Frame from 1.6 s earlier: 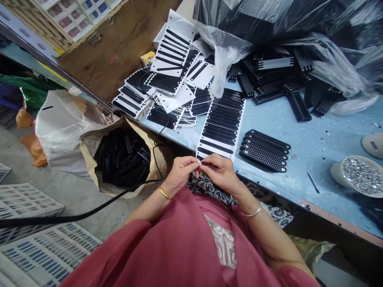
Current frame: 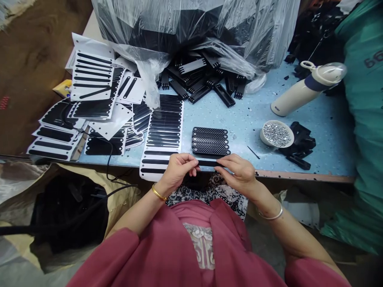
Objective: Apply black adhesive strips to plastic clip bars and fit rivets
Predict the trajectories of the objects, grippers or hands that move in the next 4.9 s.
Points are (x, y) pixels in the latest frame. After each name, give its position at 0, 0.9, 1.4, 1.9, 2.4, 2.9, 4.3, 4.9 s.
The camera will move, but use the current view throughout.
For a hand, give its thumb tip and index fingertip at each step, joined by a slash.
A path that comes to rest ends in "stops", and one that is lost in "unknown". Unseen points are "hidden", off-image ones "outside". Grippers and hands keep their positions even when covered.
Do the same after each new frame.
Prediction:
black adhesive strip: (207, 162) (209, 157) (202, 155) (201, 156) (200, 156) (201, 157) (202, 155) (211, 154)
perforated black plastic clip bar: (210, 152) (209, 155) (202, 156) (201, 158) (201, 158) (201, 158) (202, 157) (210, 156)
left hand: (201, 161)/(198, 166) (195, 159)/(196, 155) (191, 158)/(193, 153) (191, 158)/(192, 153) (192, 158)/(193, 153) (191, 158)/(193, 153) (192, 157)/(195, 157) (192, 156)/(196, 155)
right hand: (217, 166)/(213, 164) (225, 158)/(222, 155) (214, 156)/(210, 154) (211, 157)/(208, 155) (211, 157)/(208, 155) (211, 157)/(208, 156) (214, 160)/(209, 154) (234, 158)/(231, 155)

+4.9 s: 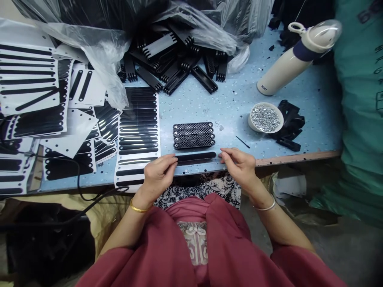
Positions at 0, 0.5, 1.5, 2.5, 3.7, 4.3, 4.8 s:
white backing sheet of black strips: (139, 137) (139, 137) (139, 137) (139, 137) (138, 146) (143, 140) (138, 141)
left hand: (175, 163)/(179, 161) (206, 165)/(208, 160) (206, 162)/(208, 154) (204, 161)/(210, 157) (91, 182)/(94, 192) (117, 197)/(120, 192) (116, 196)/(120, 188)
right hand: (222, 156)/(218, 153) (219, 160)/(218, 152) (218, 161)/(215, 151) (216, 159)/(212, 155) (156, 193)/(143, 195) (141, 193)/(138, 184) (130, 188)/(126, 188)

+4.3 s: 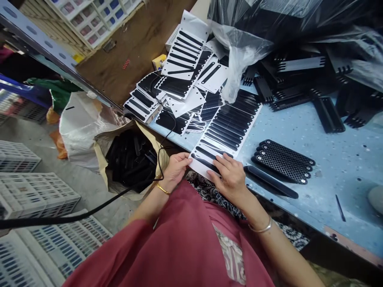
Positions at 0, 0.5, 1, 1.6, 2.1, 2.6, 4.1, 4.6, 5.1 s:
black adhesive strip: (206, 163) (204, 155) (210, 158) (274, 138) (289, 185) (286, 184) (309, 180) (285, 172) (276, 166)
left hand: (195, 160)/(194, 158) (202, 159)/(202, 156) (202, 161)/(202, 157) (198, 157)/(195, 153) (224, 170)/(222, 163) (285, 177)/(272, 177) (261, 172)/(266, 168) (259, 159)/(262, 157) (259, 160)/(264, 156)
right hand: (209, 170)/(210, 162) (207, 161)/(203, 159) (204, 159)/(201, 155) (269, 148)/(267, 143) (300, 194)/(296, 185) (296, 197)/(303, 187) (323, 189)/(321, 186) (311, 184)/(311, 182) (298, 176)/(296, 174)

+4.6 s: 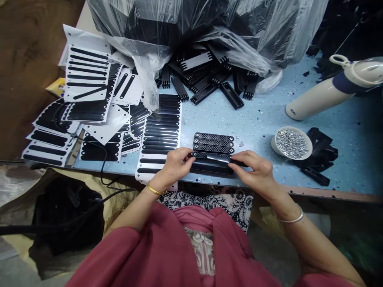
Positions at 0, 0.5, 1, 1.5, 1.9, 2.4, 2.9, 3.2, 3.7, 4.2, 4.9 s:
black adhesive strip: (215, 159) (209, 157) (207, 157) (207, 157) (207, 157) (207, 157) (206, 156) (207, 157) (207, 157) (206, 156) (214, 158)
right hand: (232, 162)/(230, 160) (221, 160)/(220, 159) (218, 160)/(216, 159) (217, 160)/(215, 159) (217, 160)/(214, 159) (217, 160)/(215, 159) (217, 160)/(215, 159) (217, 160)/(215, 158) (217, 160)/(216, 157) (219, 161)/(216, 157) (238, 163)/(238, 157)

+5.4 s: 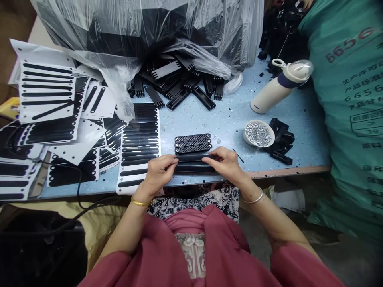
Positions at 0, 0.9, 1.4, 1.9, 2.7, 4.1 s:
white backing sheet of black strips: (139, 147) (139, 147) (139, 147) (144, 154) (149, 157) (141, 149)
black adhesive strip: (131, 183) (131, 183) (131, 183) (131, 183) (137, 189) (191, 167)
left hand: (176, 161)/(180, 163) (175, 163)/(180, 164) (169, 165)/(176, 162) (115, 192)/(117, 199) (124, 202)/(128, 194) (180, 165)/(178, 169)
right hand: (203, 158)/(208, 158) (193, 155)/(207, 159) (214, 148)/(217, 160) (160, 198)/(149, 199) (130, 194)/(129, 192) (202, 171)/(198, 164)

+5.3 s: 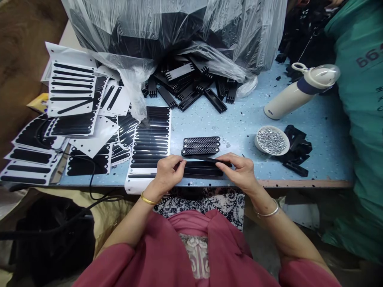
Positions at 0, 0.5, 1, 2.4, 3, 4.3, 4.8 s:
black adhesive strip: (203, 159) (202, 151) (202, 150) (191, 151) (192, 151) (197, 150) (202, 152)
left hand: (186, 161)/(186, 165) (185, 152)/(187, 149) (185, 154)/(187, 151) (183, 156)/(186, 153) (184, 157)/(187, 153) stops
right hand: (217, 162)/(216, 161) (216, 155)/(214, 154) (220, 151)/(219, 150) (207, 154)/(205, 152) (207, 154)/(205, 152) (211, 155)/(208, 151) (222, 155)/(221, 149)

